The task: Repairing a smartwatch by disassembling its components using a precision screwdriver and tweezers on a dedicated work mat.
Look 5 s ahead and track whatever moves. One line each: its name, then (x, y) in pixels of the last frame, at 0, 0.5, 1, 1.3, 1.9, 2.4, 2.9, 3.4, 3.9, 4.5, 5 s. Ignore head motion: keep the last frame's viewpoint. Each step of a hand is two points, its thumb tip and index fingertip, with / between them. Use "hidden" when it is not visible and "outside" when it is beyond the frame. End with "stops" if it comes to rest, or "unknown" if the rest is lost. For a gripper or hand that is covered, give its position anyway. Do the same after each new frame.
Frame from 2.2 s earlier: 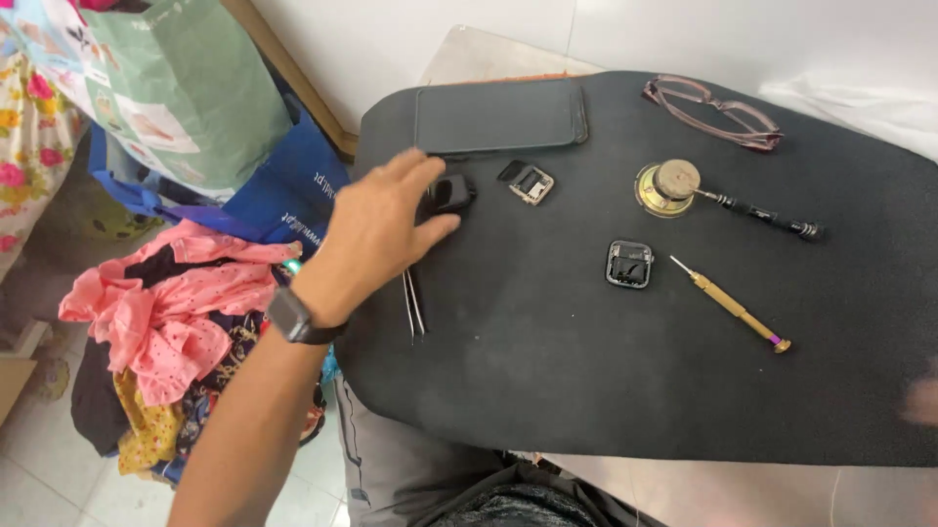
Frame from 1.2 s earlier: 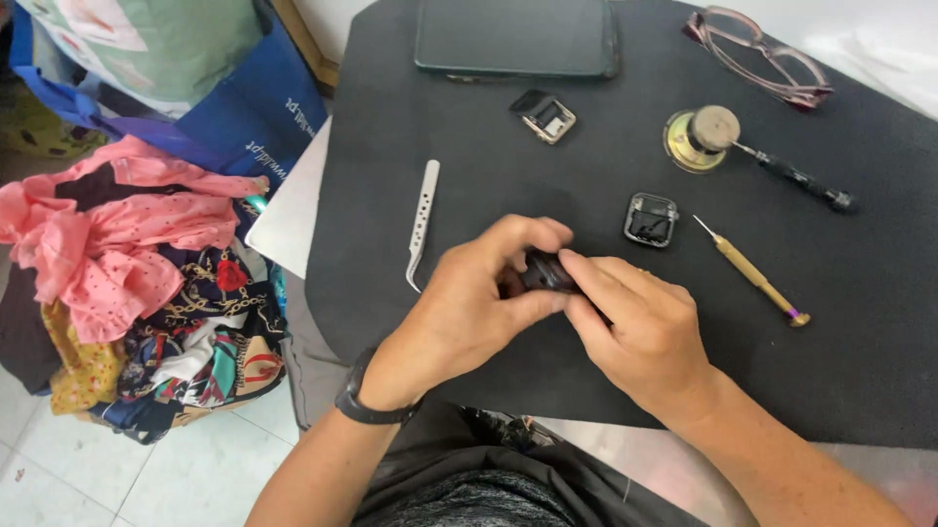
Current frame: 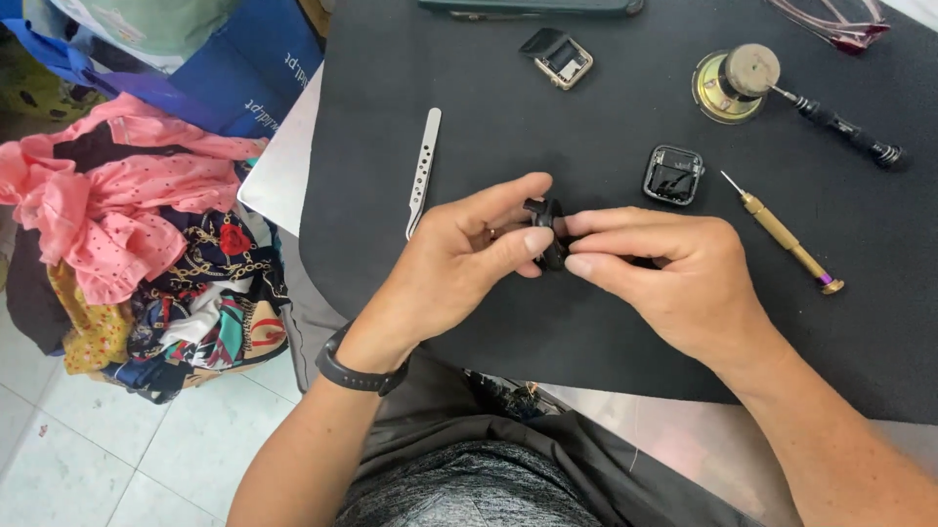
black smartwatch body with display: (548, 234) (552, 247) (568, 255) (565, 247) (575, 242) (571, 240) (525, 266) (537, 245) (596, 235) (634, 232) (631, 223)
black-rimmed watch cover glass: hidden hidden hidden hidden hidden hidden (498, 330) (498, 330) (498, 330) (513, 268) (526, 214)
left hand: (541, 240)/(549, 179) (552, 253)/(565, 198) (566, 255)/(579, 206) (566, 250)/(583, 200) (572, 275)/(581, 235) (545, 262)/(555, 210) (509, 289)/(544, 219) (507, 234)/(532, 195) (525, 267)/(530, 206) (486, 319)/(500, 292) (511, 223)/(520, 173)
right hand: (573, 260)/(569, 248) (572, 267)/(575, 267) (598, 265)/(595, 242) (572, 285)/(580, 199) (574, 284)/(580, 213) (587, 261)/(599, 225) (606, 254)/(593, 243) (572, 281)/(582, 202) (580, 262)/(609, 202) (611, 251)/(657, 203) (611, 241)/(660, 191)

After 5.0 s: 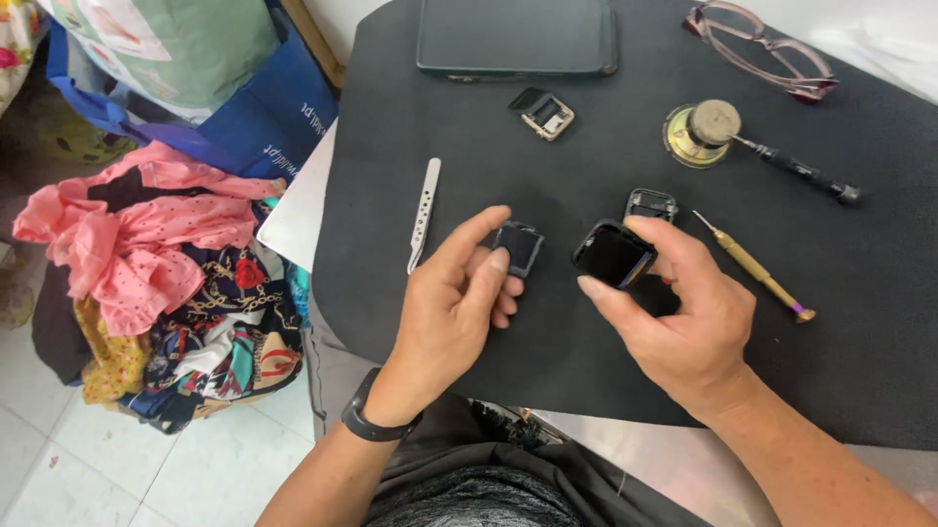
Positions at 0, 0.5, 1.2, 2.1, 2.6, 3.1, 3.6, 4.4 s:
black smartwatch body with display: (611, 255) (621, 248) (620, 251) hidden hidden (572, 184) (619, 246) (618, 233)
black-rimmed watch cover glass: (514, 247) (516, 249) (422, 196) hidden hidden hidden (547, 111) (565, 203)
left hand: (501, 256)/(509, 212) (497, 272)/(500, 205) (398, 229)/(370, 152) unknown

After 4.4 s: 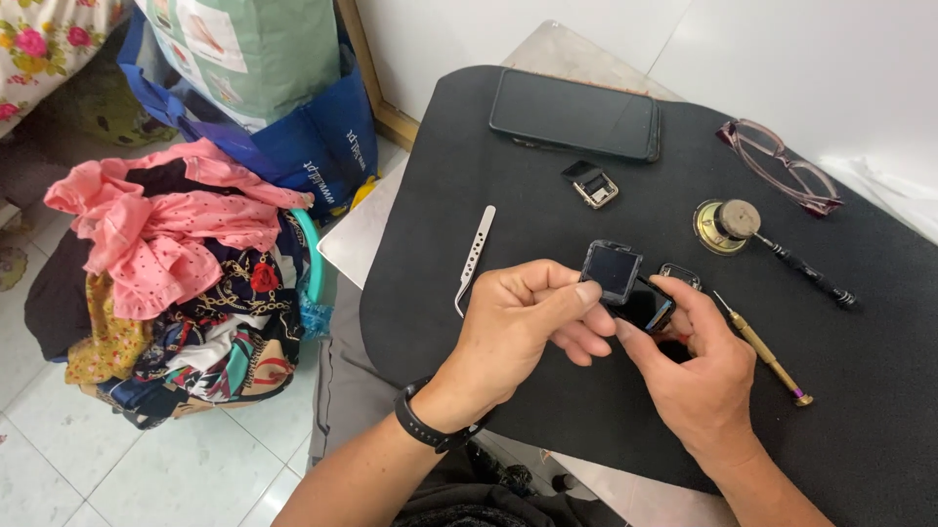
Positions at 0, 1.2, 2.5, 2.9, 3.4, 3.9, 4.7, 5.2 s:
black-rimmed watch cover glass: (610, 272) (597, 281) (556, 318) (553, 310) (549, 313) (546, 309) (541, 297) (539, 298)
left hand: (596, 287)/(596, 308) (582, 292)/(582, 321) (542, 321)/(555, 295) (540, 327)/(550, 285) (545, 328)/(553, 292) (541, 325)/(552, 288) (516, 325)/(542, 270) (519, 317)/(541, 270)

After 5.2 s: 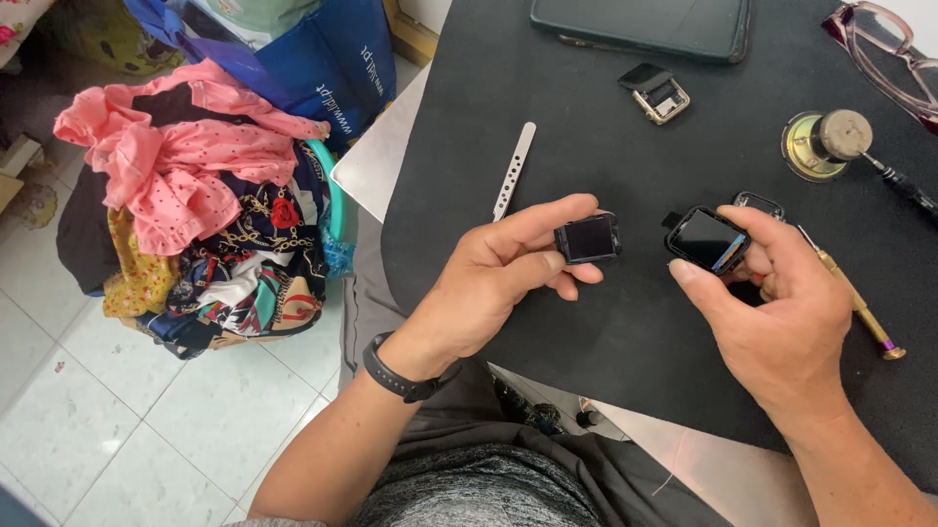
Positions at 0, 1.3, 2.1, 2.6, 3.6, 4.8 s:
black smartwatch body with display: (706, 242) (686, 247) (677, 260) (677, 258) (673, 259) (663, 272)
black-rimmed watch cover glass: (589, 239) (607, 255) stops
left hand: (563, 260)/(592, 204) (563, 243)/(575, 209) (648, 273)/(691, 217) (645, 273)/(692, 215) (648, 277)/(688, 221) (669, 312)/(693, 214)
right hand: (685, 262)/(723, 213) (669, 271)/(707, 218) (657, 287)/(692, 229) (659, 279)/(702, 226) (670, 273)/(705, 236) (671, 315)/(683, 265)

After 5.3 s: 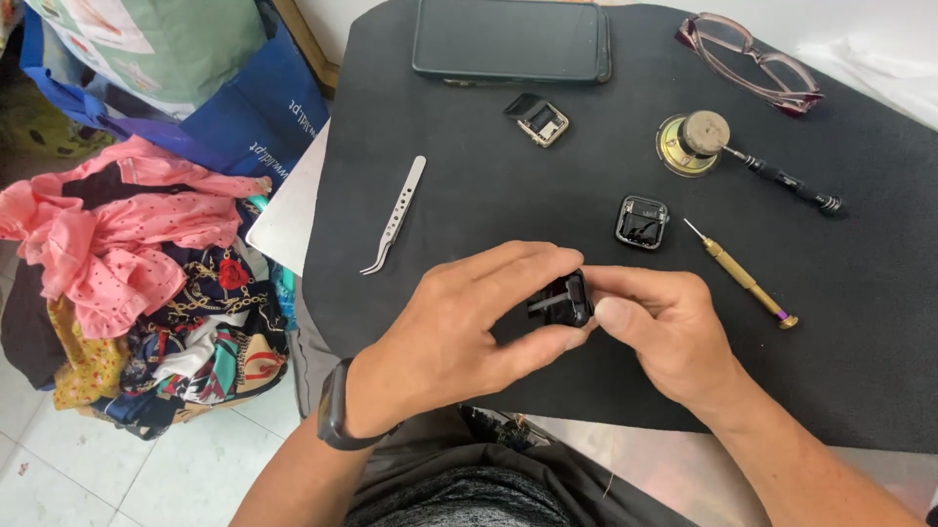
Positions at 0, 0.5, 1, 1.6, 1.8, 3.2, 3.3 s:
black smartwatch body with display: (567, 299) (566, 289) (562, 289) (551, 287) (552, 297) (573, 309) (568, 311)
left hand: (578, 330)/(575, 257) (570, 314)/(564, 248) (565, 323)/(557, 251) (554, 326)/(539, 255) (560, 337)/(539, 265) (581, 340)/(565, 274) (578, 344)/(566, 275)
right hand: (600, 305)/(566, 282) (616, 280)/(573, 256) (639, 279)/(593, 250) (583, 341)/(589, 259) (581, 334)/(591, 268) (584, 358)/(591, 267) (580, 352)/(588, 273)

